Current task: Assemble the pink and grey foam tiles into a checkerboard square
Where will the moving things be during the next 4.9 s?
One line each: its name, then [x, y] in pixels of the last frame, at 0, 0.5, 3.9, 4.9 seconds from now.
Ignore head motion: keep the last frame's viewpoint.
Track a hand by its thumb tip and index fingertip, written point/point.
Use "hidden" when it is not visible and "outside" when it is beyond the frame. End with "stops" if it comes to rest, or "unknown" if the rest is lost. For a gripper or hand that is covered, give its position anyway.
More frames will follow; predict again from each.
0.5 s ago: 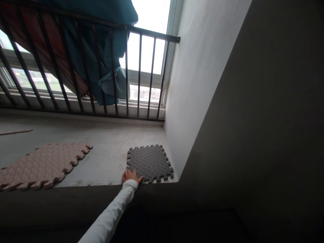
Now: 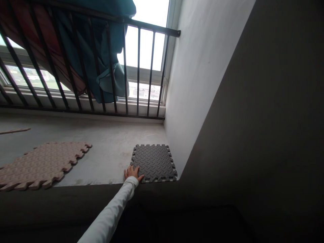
pink foam tile: [45, 164] [45, 164] [108, 163] [107, 163]
left hand: [143, 176]/[138, 168] [121, 175]/[119, 167] [132, 177]/[133, 167] [134, 166]/[133, 159]

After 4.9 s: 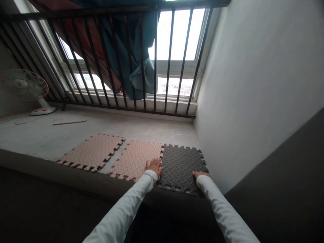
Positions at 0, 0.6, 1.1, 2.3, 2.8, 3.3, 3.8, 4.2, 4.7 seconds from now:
pink foam tile: [94, 151] [94, 151] [94, 151] [93, 150] [95, 150] [94, 149] [174, 151] [183, 151] [180, 140]
left hand: [162, 168]/[161, 159] [164, 162]/[163, 155] [164, 154]/[162, 148] [115, 153]/[110, 150] [103, 163]/[100, 165] [107, 156]/[106, 156] [189, 174]/[190, 156] [158, 171]/[152, 160] [159, 172]/[153, 161]
right hand: [199, 194]/[192, 174] [199, 194]/[193, 175] [195, 191]/[193, 174] [190, 185]/[192, 175] [197, 193]/[192, 172] [199, 194]/[192, 172] [197, 192]/[197, 176] [183, 177]/[189, 165] [175, 152]/[185, 148]

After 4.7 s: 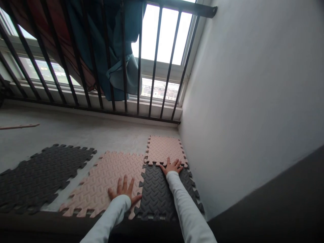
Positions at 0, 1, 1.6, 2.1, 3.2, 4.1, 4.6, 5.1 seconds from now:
pink foam tile: [165, 151] [165, 144] stops
grey foam tile: [43, 175] [43, 175] [43, 175] [43, 175] [43, 175] [47, 169] [49, 166] [123, 141]
right hand: [160, 164]/[170, 158] [160, 155]/[169, 151] [168, 158]/[179, 155] [157, 160]/[165, 155] [145, 164]/[150, 160] [172, 187]/[173, 177] [170, 174]/[176, 163] [168, 175]/[174, 163]

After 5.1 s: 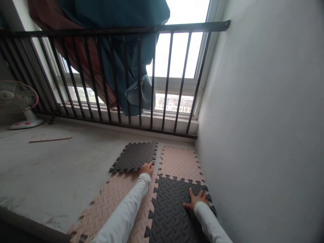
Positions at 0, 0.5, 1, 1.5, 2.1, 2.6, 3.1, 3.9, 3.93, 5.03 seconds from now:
grey foam tile: [136, 157] [143, 156] stops
left hand: [150, 166]/[151, 162] [159, 172]/[159, 169] [164, 176]/[159, 170] [155, 178]/[150, 170] [143, 170]/[144, 171] [141, 172]/[135, 166] [129, 181]/[127, 171] unknown

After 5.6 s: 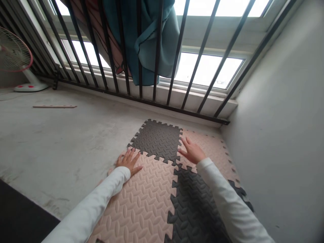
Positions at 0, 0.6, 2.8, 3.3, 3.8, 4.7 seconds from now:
left hand: [141, 166]/[139, 153] [149, 195]/[149, 179] unknown
right hand: [179, 150]/[182, 138] outside outside outside unknown

